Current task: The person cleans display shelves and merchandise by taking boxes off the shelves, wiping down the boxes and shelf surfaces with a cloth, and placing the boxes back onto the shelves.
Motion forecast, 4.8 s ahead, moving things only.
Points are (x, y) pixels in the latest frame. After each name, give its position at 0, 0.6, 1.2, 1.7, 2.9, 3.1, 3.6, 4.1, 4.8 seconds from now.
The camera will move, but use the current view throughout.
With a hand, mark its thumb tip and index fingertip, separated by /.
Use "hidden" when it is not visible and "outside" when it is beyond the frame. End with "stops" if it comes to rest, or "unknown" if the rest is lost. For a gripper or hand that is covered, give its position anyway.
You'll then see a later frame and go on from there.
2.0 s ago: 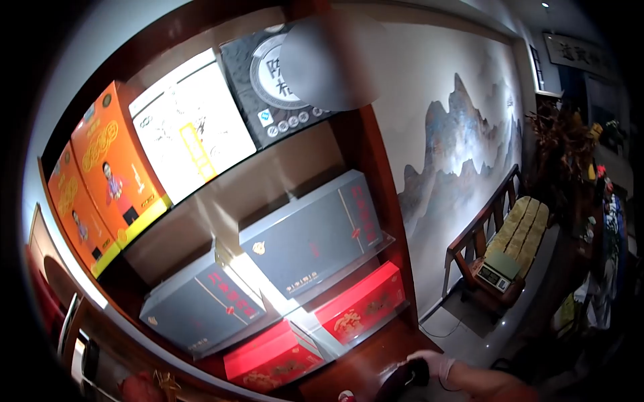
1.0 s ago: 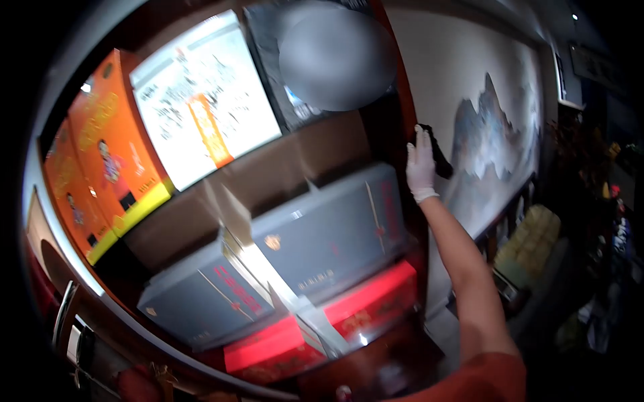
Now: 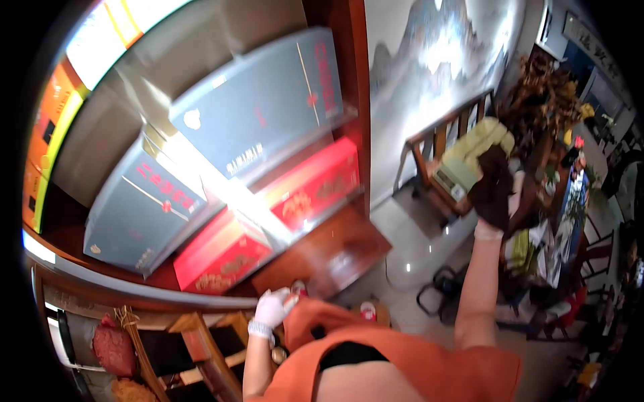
dark brown cleaning cloth: (497, 189) (346, 9) hidden hidden hidden hidden outside outside outside
left hand: (297, 300)/(288, 293) (216, 178)/(201, 156) (237, 83)/(228, 66) (238, 83)/(230, 67) (251, 38)/(247, 40) (244, 37)/(239, 39) (182, 38)/(192, 32) (204, 78)/(196, 58) (203, 95)/(198, 85)
right hand: (519, 175)/(498, 150) outside (297, 1)/(295, 1) (333, 24)/(336, 21) unknown

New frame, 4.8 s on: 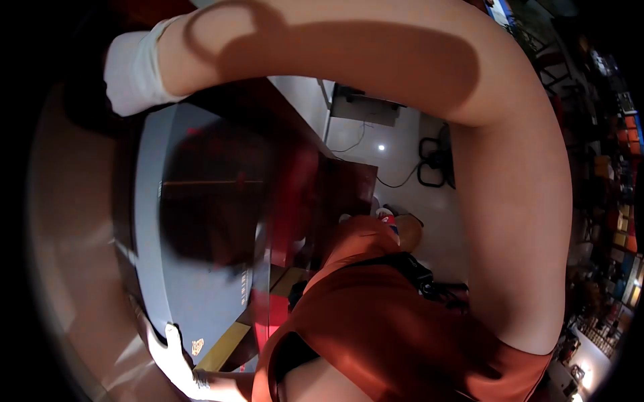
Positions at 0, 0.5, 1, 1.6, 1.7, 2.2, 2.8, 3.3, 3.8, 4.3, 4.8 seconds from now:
dark brown cleaning cloth: (91, 92) (96, 74) (109, 48) (271, 134) (258, 124) (107, 17) (266, 104) (399, 181) (447, 212) (381, 245) (372, 238)
gray tea gift box with red lettering: (201, 226) (174, 262) (257, 345) (368, 358) (361, 342) (337, 341) (342, 330) (354, 248) (346, 202) (347, 221) (347, 221)
left hand: (166, 321)/(139, 304) (173, 328)/(144, 307) (233, 344)/(162, 336) (371, 374)/(340, 381) (366, 367)/(343, 370) (353, 365)/(340, 369) (362, 361)/(339, 365) (357, 275)/(336, 268) (351, 226)/(336, 224) (356, 243)/(360, 227) (353, 297)/(325, 306)
right hand: (149, 91)/(140, 93) (99, 90)/(90, 86) (110, 67)/(103, 60) (274, 142)/(262, 139) (255, 129)/(249, 129) unknown

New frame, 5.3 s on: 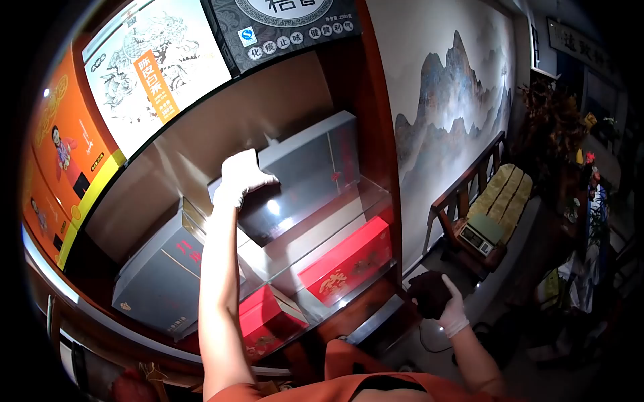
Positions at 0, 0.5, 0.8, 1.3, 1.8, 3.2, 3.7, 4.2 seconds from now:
dark brown cleaning cloth: (429, 293) (388, 92) (342, 99) (345, 89) hidden (344, 212) (346, 187) (309, 198)
gray tea gift box with red lettering: (297, 179) (310, 276) (320, 351) (279, 362) hidden (277, 392) (279, 382) (283, 387)
left hand: (275, 182)/(254, 155) (244, 323)/(224, 276) (283, 383)/(263, 351) (264, 399)/(240, 382) unknown
right hand: (448, 274)/(428, 274) (379, 102)/(379, 72) (344, 117)/(339, 103) (355, 115)/(346, 103) unknown

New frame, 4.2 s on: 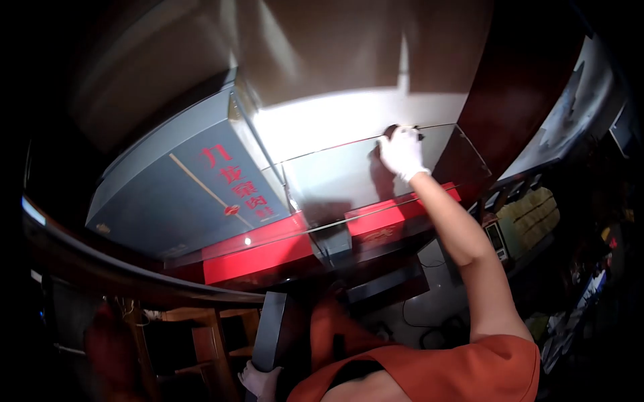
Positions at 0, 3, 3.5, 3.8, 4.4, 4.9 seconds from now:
dark brown cleaning cloth: (401, 133) (296, 198) (412, 171) (424, 167) (297, 178) (264, 281)
gray tea gift box with red lettering: (277, 334) (271, 351) (285, 366) (285, 364) (286, 376) (278, 399)
left hand: (280, 370)/(249, 362) (282, 387)/(251, 384) (291, 390)/(260, 384) (291, 393)/(261, 390) outside outside
right hand: (383, 139)/(402, 131) (301, 182)/(292, 176) (419, 142)/(396, 147) (451, 131)/(443, 124) (292, 178)/(289, 175) (262, 286)/(252, 285)

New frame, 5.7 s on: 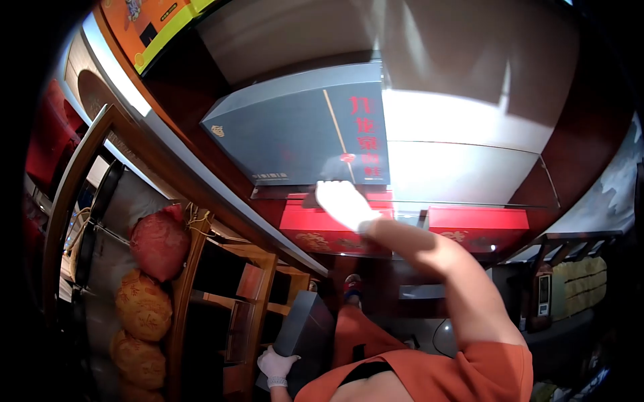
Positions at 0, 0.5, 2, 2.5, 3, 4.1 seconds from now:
dark brown cleaning cloth: (320, 197) (553, 212) (538, 342) (566, 357) hidden (544, 296)
gray tea gift box with red lettering: (300, 337) (307, 324) (440, 328) (491, 338) (492, 330) (478, 312)
left hand: (298, 357)/(275, 352) (301, 347)/(274, 332) (346, 334)/(297, 256) (432, 344)/(439, 301) (429, 349)/(439, 315) (370, 338)/(367, 306)
right hand: (328, 196)/(327, 191) (560, 220)/(560, 207) (502, 368)/(524, 311) (552, 364)/(572, 333) (467, 342)/(466, 328) (554, 286)/(553, 270)

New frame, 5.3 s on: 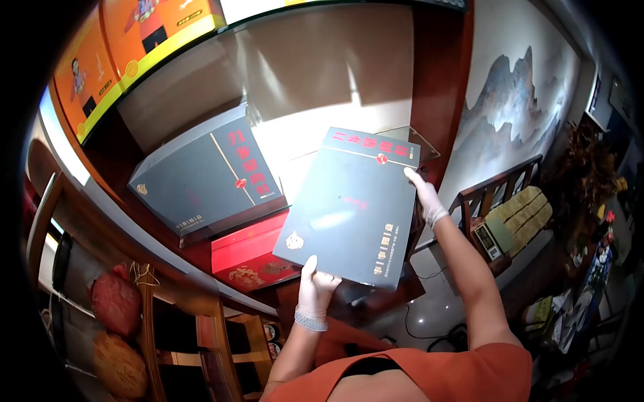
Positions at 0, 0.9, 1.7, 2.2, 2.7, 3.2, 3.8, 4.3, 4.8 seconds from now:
dark brown cleaning cloth: hidden (358, 153) (416, 141) (362, 282) (385, 268) (404, 256) (411, 183) (428, 161) (438, 159)
gray tea gift box with red lettering: (352, 206) (347, 200) (362, 195) (352, 198) (346, 198) (356, 183) (369, 119) (361, 127) (371, 128)
left hand: (313, 259)/(328, 246) (305, 254)/(320, 247) (316, 240)/(328, 237) (278, 251)/(322, 238) (266, 260)/(303, 242) (320, 244)/(294, 213) (307, 120)/(306, 118) (314, 144)/(308, 139) (316, 139)/(306, 135)
right hand: (408, 171)/(404, 177) (365, 151)/(362, 148) (418, 145)/(411, 148) (364, 290)/(357, 278) (278, 246)/(269, 239) (394, 211)/(384, 207) (399, 148)/(405, 158) (416, 142)/(421, 140) (430, 136)/(438, 129)

